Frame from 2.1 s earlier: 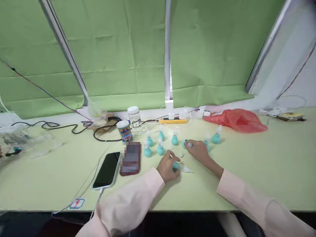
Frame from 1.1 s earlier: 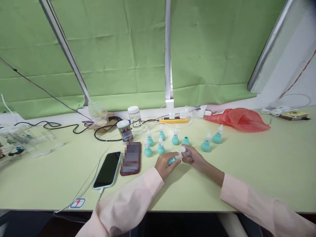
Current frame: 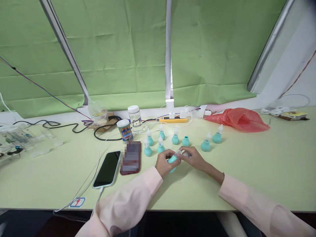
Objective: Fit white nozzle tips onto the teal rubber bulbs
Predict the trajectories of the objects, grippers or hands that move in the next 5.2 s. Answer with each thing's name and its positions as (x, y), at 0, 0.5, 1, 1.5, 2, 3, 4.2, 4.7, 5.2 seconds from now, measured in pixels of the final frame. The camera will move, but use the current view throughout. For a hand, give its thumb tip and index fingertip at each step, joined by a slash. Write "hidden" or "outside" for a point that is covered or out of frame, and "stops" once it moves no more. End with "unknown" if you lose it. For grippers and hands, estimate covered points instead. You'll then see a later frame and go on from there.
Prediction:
teal rubber bulb: (172, 161) (175, 165) (176, 162) (179, 164) (172, 157) stops
translucent white nozzle: (179, 153) (181, 159) (180, 158) (184, 155) hidden hidden (185, 158) (178, 152) (181, 155)
translucent white nozzle: (186, 155) (187, 161) (186, 163) (190, 159) (195, 144) hidden hidden hidden hidden
left hand: (180, 161)/(178, 158) (184, 165)/(184, 163) (182, 163)/(181, 162) (185, 167)/(185, 166) (179, 158)/(176, 155) (175, 156)/(176, 151) (181, 161)/(180, 154) (175, 154)/(176, 152) (178, 157)/(182, 153)
right hand: (178, 155)/(181, 158) (178, 160)/(187, 164) (179, 154)/(184, 162) (181, 148)/(187, 157) (190, 145)/(196, 150) (181, 152)/(182, 150) (184, 147)/(181, 154) (181, 156)/(179, 152) (182, 159)/(180, 156)

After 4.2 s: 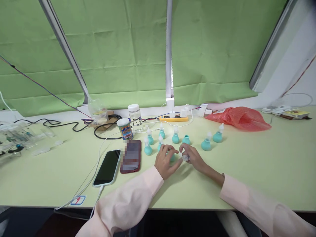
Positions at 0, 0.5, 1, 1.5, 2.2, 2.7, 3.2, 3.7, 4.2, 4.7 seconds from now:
translucent white nozzle: (185, 157) (178, 151) (181, 154) (182, 155) (182, 158) (183, 157) (183, 156) (184, 160) (184, 159) (189, 144)
left hand: (181, 160)/(180, 153) (176, 153)/(176, 150) (178, 156)/(182, 152) (180, 156)/(180, 156) (180, 157)/(180, 157) (181, 158)/(183, 158) (180, 159)/(181, 160) (182, 157)/(181, 161) (180, 156)/(179, 160) (178, 166)/(177, 168)
right hand: (184, 146)/(181, 153) (181, 155)/(179, 151) (182, 158)/(180, 155) (182, 159)/(183, 157) (184, 161)/(183, 158) (184, 160)/(184, 158) (182, 161)/(184, 158) (186, 161)/(183, 159) (187, 160)/(184, 158) (191, 144)/(189, 145)

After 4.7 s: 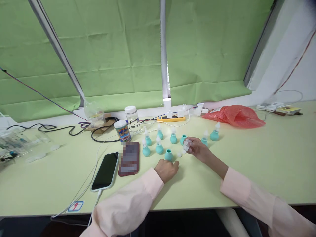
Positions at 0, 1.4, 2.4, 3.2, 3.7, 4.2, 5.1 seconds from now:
teal rubber bulb: (159, 149) (159, 149) (162, 150) (181, 156) (184, 156) (182, 152) (182, 154)
translucent white nozzle: (159, 141) (159, 141) (159, 143) (171, 152) (174, 153) (172, 151) (173, 155)
left hand: (176, 166)/(175, 168) (170, 154)/(168, 144) (161, 144)/(160, 139) (172, 153)/(167, 156) (174, 163)/(170, 157) (172, 153)/(175, 151) (170, 154)/(170, 156)
right hand: (188, 144)/(186, 145) (182, 147)/(180, 143) (180, 149)/(179, 146) (176, 157)/(174, 150) (178, 157)/(178, 152) (179, 153)/(175, 150) (180, 155)/(174, 154)

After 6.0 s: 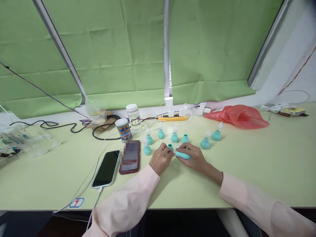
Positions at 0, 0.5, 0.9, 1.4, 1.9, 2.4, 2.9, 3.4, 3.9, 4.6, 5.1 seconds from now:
teal rubber bulb: (184, 155) (182, 156) (183, 157) (183, 156) (185, 154) (183, 155) (182, 162) (184, 162) (194, 139) (191, 133) (195, 140)
translucent white nozzle: (174, 153) (174, 155) (174, 155) (174, 154) (173, 151) (173, 153) (174, 160) (169, 157) (167, 157) (164, 157) hidden
left hand: (174, 153)/(174, 155) (172, 156)/(172, 159) (172, 155)/(172, 158) (174, 155)/(175, 152) (167, 146)/(168, 146) (161, 156)/(166, 155) (175, 155)/(172, 164) (166, 145)/(167, 158) (167, 152)/(160, 152) (163, 160)/(163, 152) (166, 155)/(163, 150)
right hand: (179, 155)/(176, 151) (181, 156)/(176, 156) (180, 158)/(175, 156) (179, 156)/(176, 153) (179, 156)/(177, 150) (179, 157)/(178, 151) (174, 166)/(180, 161) (177, 170)/(182, 161) (190, 138)/(191, 135) (194, 136)/(193, 129) (195, 140)/(192, 137)

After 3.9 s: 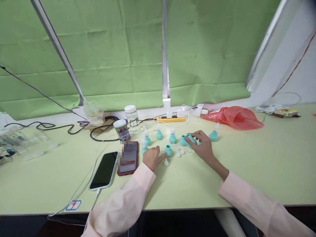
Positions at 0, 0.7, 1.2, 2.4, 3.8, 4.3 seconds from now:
teal rubber bulb: (202, 144) (202, 144) hidden hidden hidden (184, 163)
translucent white nozzle: hidden hidden hidden (187, 147) (177, 160) (180, 157)
left hand: (165, 153)/(159, 153) (162, 161)/(161, 153) (164, 156)/(161, 151) (167, 150)/(166, 148) (173, 156)/(172, 159) (168, 151)/(167, 156)
right hand: (187, 138)/(188, 136) (191, 137)/(191, 131) (193, 141)/(190, 138) (187, 150)/(183, 153) (175, 163)/(170, 149) (178, 164)/(175, 153)

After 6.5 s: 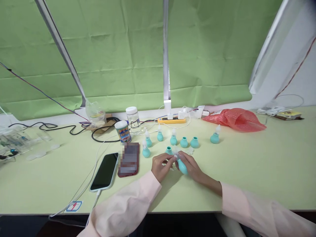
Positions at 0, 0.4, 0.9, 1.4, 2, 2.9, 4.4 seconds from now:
teal rubber bulb: (182, 167) (181, 165) (183, 159) (181, 165) (184, 166) (204, 140) (206, 142)
teal rubber bulb: (215, 138) (215, 138) (215, 138) (215, 138) (215, 138) (215, 138) (181, 168)
translucent white nozzle: (177, 157) (176, 155) (179, 150) (173, 161) (167, 159) hidden hidden
translucent white nozzle: (218, 130) (218, 130) (218, 130) (218, 130) (218, 130) (218, 130) (173, 164)
left hand: (175, 159)/(177, 160) (174, 158)/(176, 159) (173, 159)/(175, 161) (173, 159)/(173, 164) (170, 151)/(164, 164) (175, 168)/(177, 164) (171, 153)/(170, 168)
right hand: (181, 155)/(179, 164) (180, 156)/(177, 160) (182, 150)/(180, 156) (174, 167)/(176, 167) (176, 173)/(178, 172) (204, 139)/(202, 134) (184, 174)/(179, 174)

